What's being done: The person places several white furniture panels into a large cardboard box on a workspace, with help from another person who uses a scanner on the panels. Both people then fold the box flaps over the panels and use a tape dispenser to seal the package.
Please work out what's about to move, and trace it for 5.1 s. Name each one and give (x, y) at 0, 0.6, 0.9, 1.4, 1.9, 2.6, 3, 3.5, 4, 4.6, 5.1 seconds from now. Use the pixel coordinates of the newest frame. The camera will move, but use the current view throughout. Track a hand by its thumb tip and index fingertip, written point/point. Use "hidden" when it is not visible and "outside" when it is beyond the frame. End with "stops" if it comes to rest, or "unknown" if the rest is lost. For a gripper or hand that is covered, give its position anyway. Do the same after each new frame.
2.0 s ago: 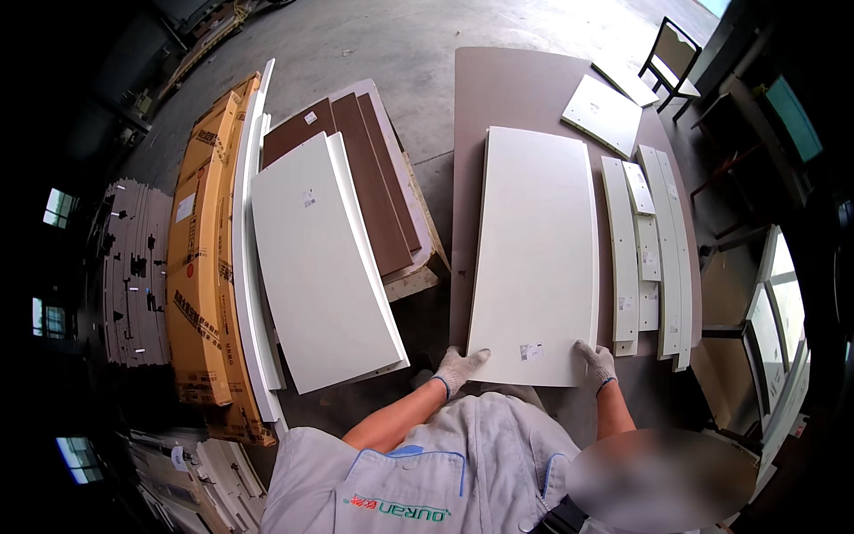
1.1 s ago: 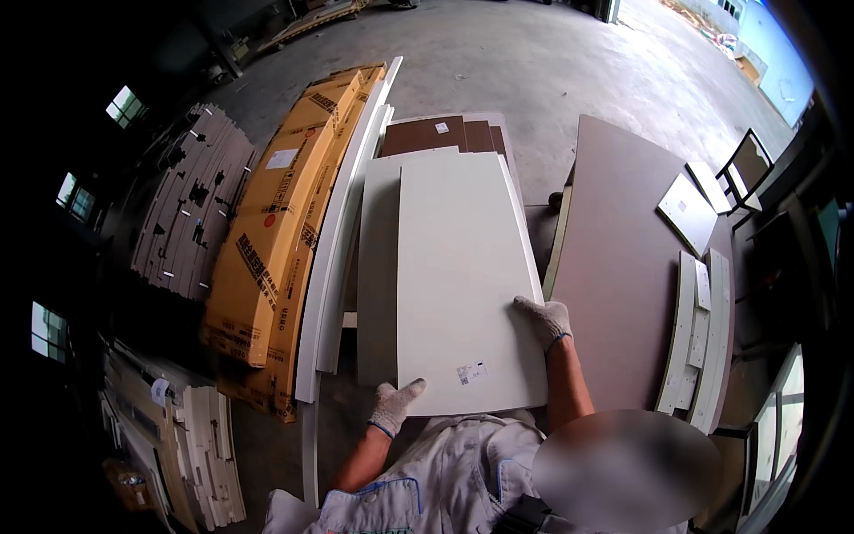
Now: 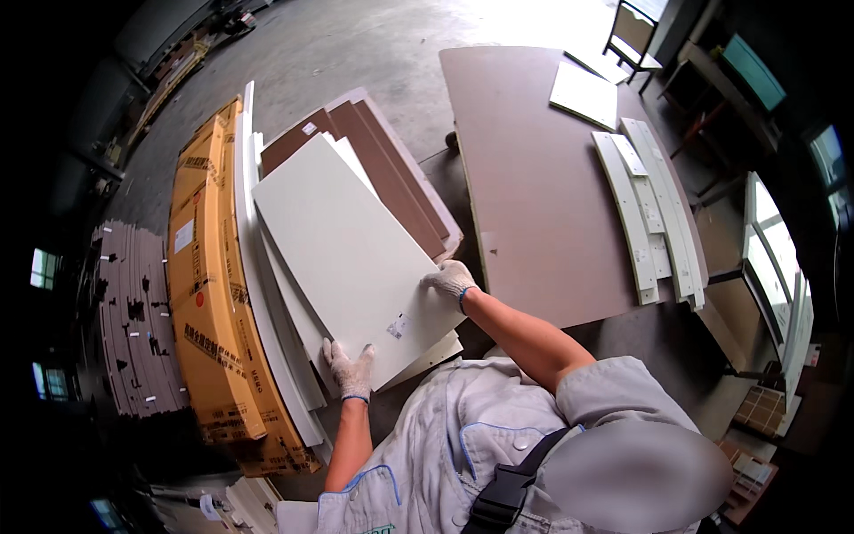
plain white panel with label: (355, 260) (549, 214) (560, 215) (537, 212) (537, 212) (537, 212) (537, 212) hidden hidden hidden hidden
white panel with four corner holes: (294, 300) (294, 300) (294, 300) (336, 265) (369, 283) (345, 270) (290, 351) outside outside outside hidden
stack of white furniture panels: (424, 360) (424, 360) (424, 360) (352, 272) (386, 279) (344, 271) (287, 397) outside outside outside outside
left hand: (371, 348)/(336, 338) (502, 306)/(480, 280) (514, 314)/(503, 298) (332, 356)/(341, 352) (389, 375)/(398, 369) (339, 342)/(340, 338) (327, 437)/(323, 429) outside outside outside outside
right hand: (429, 281)/(436, 281) (588, 270)/(590, 293) (604, 268)/(618, 274) (410, 305)/(415, 314) (471, 305)/(469, 315) (416, 255)/(418, 257) (355, 305)/(359, 319) outside/(335, 533) outside outside outside

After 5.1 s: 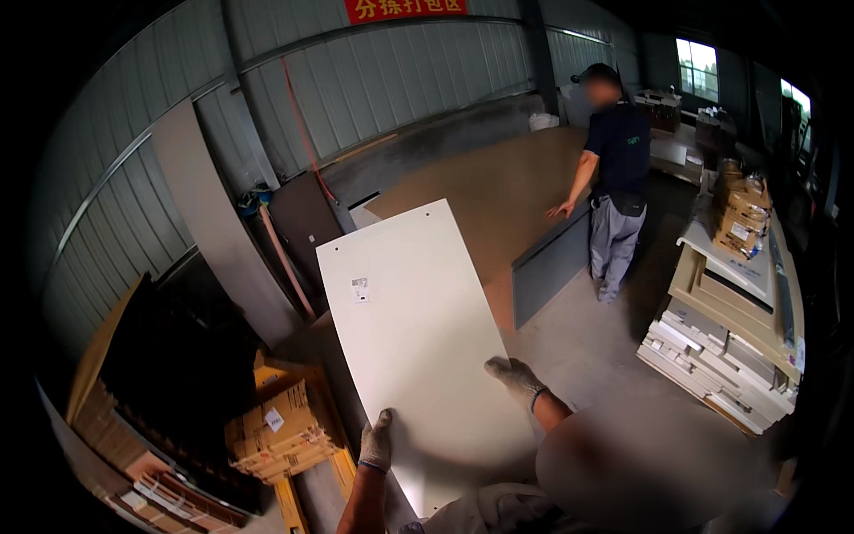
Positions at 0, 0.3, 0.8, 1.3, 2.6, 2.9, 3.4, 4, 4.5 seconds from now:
white panel with four corner holes: (416, 350) (406, 298) (418, 250) (442, 242) (468, 229) (468, 231) (468, 232) (484, 250) (484, 254)
stack of white furniture panels: (416, 350) (406, 301) (419, 255) (443, 247) (472, 236) (472, 238) (472, 238) (484, 257) (486, 263)
left hand: (385, 409)/(390, 408) (377, 340)/(383, 343) (386, 258)/(393, 265) (411, 235)/(416, 245) (438, 207)/(435, 221) (440, 209)/(438, 222) (441, 210)/(439, 223) (445, 229)/(443, 244) (446, 208)/(447, 214)
right hand: (483, 361)/(486, 365) (453, 289)/(461, 300) (441, 229)/(447, 239) (457, 218)/(465, 235) (467, 212)/(470, 223) (458, 219)/(456, 234) (431, 236)/(430, 250) (480, 274)/(480, 279) (495, 274)/(499, 285)

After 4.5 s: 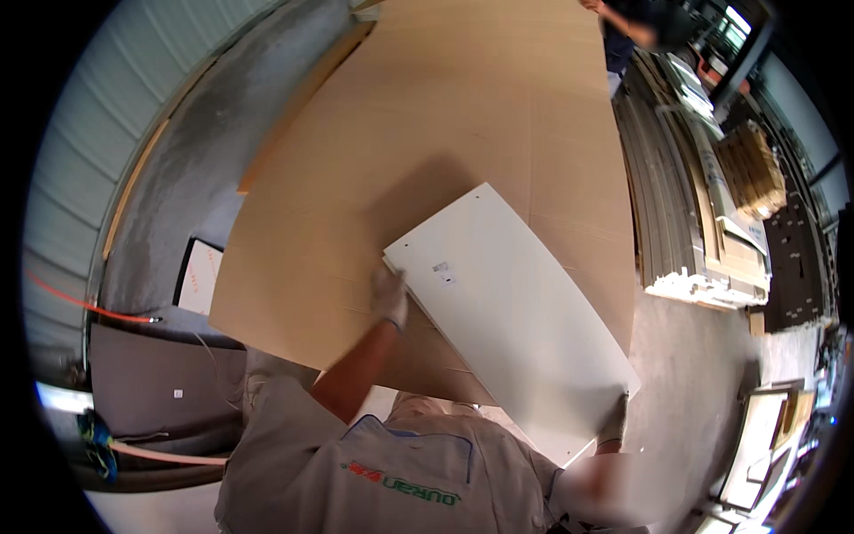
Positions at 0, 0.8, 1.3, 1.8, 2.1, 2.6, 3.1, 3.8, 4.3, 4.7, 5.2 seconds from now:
white panel with four corner holes: (514, 314) (500, 323) (446, 286) (437, 280) (437, 280) (437, 280) (437, 280) (476, 259) (486, 262) (478, 262) (479, 262)
stack of white furniture panels: (511, 318) (499, 325) (447, 289) (438, 286) (438, 286) (438, 286) (438, 286) (478, 265) stops
large flattened cardboard box: (440, 180) (440, 180) (440, 180) (443, 183) (453, 183) (479, 177) (499, 162) (451, 145) stops
left hand: (400, 273)/(397, 274) (427, 238)/(407, 248) (326, 240)/(327, 255) (266, 310)/(259, 315) (282, 353)/(295, 346) (336, 348)/(348, 340) (377, 329)/(388, 322) (276, 344)/(289, 327) (300, 324)/(284, 321) (347, 310)/(334, 287) (348, 306)/(335, 287)
right hand: (623, 389)/(609, 381) (633, 384)/(618, 379) (605, 276)/(596, 276) (604, 305)/(614, 322) (613, 325)/(621, 337) (626, 313)/(629, 328) (655, 305)/(658, 317) (612, 284)/(608, 294) (613, 287)/(609, 298) (592, 335)/(609, 312) (592, 333)/(607, 318)

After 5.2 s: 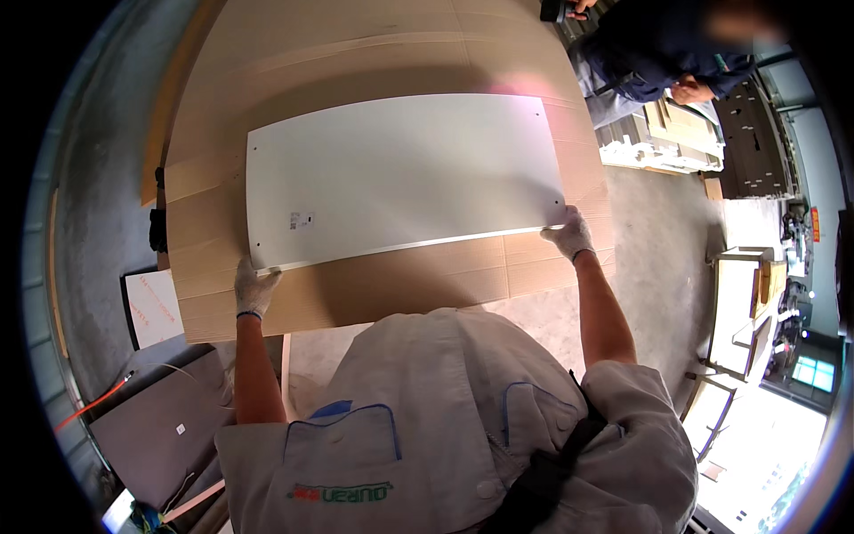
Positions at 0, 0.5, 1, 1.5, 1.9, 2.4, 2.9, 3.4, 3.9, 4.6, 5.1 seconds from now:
white panel with four corner holes: (403, 174) (405, 176) (400, 172) (399, 167) (402, 164) (403, 162) (403, 162) (402, 164) (396, 277) (418, 285) (415, 278)
stack of white furniture panels: (403, 179) (405, 180) (399, 177) hidden hidden hidden hidden hidden (401, 155) stops
left hand: (274, 272)/(256, 257) (283, 268)/(260, 249) (282, 266)/(261, 247) (270, 254)/(260, 243) (267, 249)/(261, 242) (267, 247)/(261, 242) (266, 247)/(261, 241) (263, 250)/(262, 247) (258, 310)/(267, 307) (267, 325)/(267, 327) (263, 312)/(263, 312)
right hand: (541, 232)/(556, 212) (534, 232)/(575, 204) (536, 224)/(563, 197) (532, 214)/(557, 187) (529, 211)/(555, 188) (533, 208)/(560, 188) (529, 207)/(555, 185) (527, 218)/(558, 198) (549, 267)/(545, 275) (568, 298)/(555, 302) (567, 294)/(553, 299)

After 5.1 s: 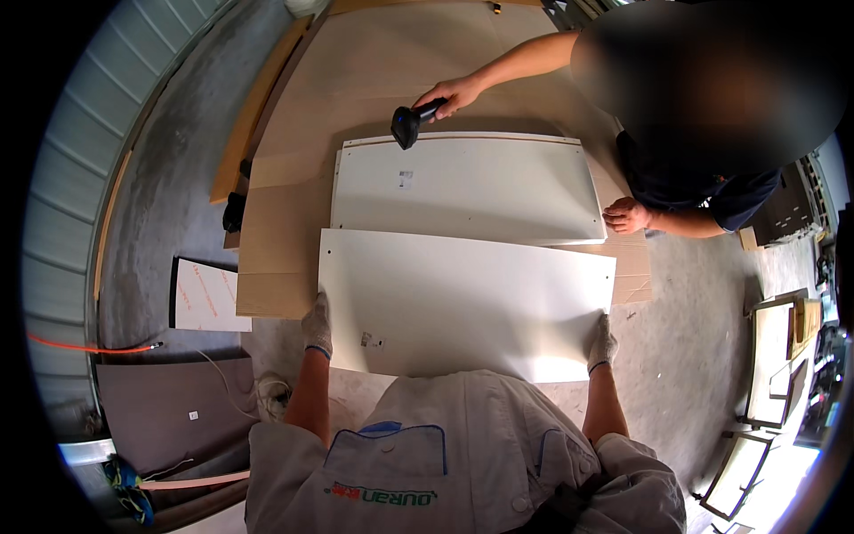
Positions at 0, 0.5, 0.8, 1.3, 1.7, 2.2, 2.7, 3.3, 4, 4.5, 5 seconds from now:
white panel with four corner holes: (464, 304) (462, 303) (461, 301) (463, 300) (462, 297) (459, 284) (443, 299) (442, 305) (445, 305) stops
left hand: (323, 295)/(320, 301) (323, 294)/(321, 301) (321, 295)/(320, 299) (322, 295)/(321, 296) (324, 284)/(323, 292) (310, 252)/(309, 259) (302, 283)/(302, 289) (300, 297)/(302, 307) (302, 295)/(305, 309) (302, 296)/(304, 310) (296, 294)/(301, 301)
right hand: (605, 313)/(592, 323) (600, 312)/(590, 322) (601, 309)/(590, 319) (600, 308)/(590, 318) (596, 304)/(587, 319) (593, 311)/(582, 328) (587, 313)/(577, 329) (584, 307)/(580, 330) (587, 309)/(582, 332) stops

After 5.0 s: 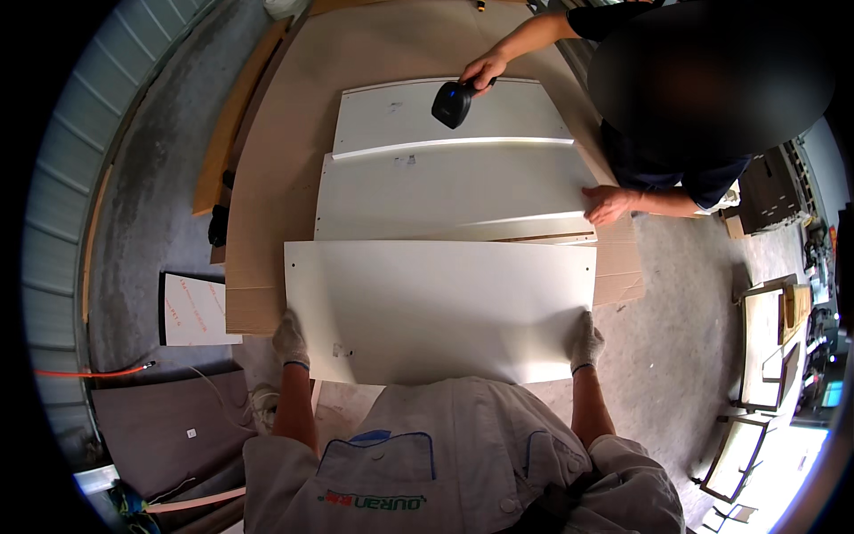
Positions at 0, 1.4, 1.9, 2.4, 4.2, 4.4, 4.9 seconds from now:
white panel with four corner holes: (440, 311) (449, 318) (442, 317) (444, 316) (435, 257) (440, 265) (457, 292)
left hand: (283, 313)/(288, 318) (281, 319)/(286, 324) (276, 324)/(283, 329) (277, 322)/(283, 322) (295, 262)/(296, 275) (302, 266)/(302, 279) (316, 301)/(321, 307)
right hand: (585, 310)/(574, 327) (594, 318)/(580, 330) (589, 314)/(575, 327) (590, 316)/(576, 330) (569, 255)/(569, 275) (577, 259)/(575, 279) (595, 287)/(588, 306)

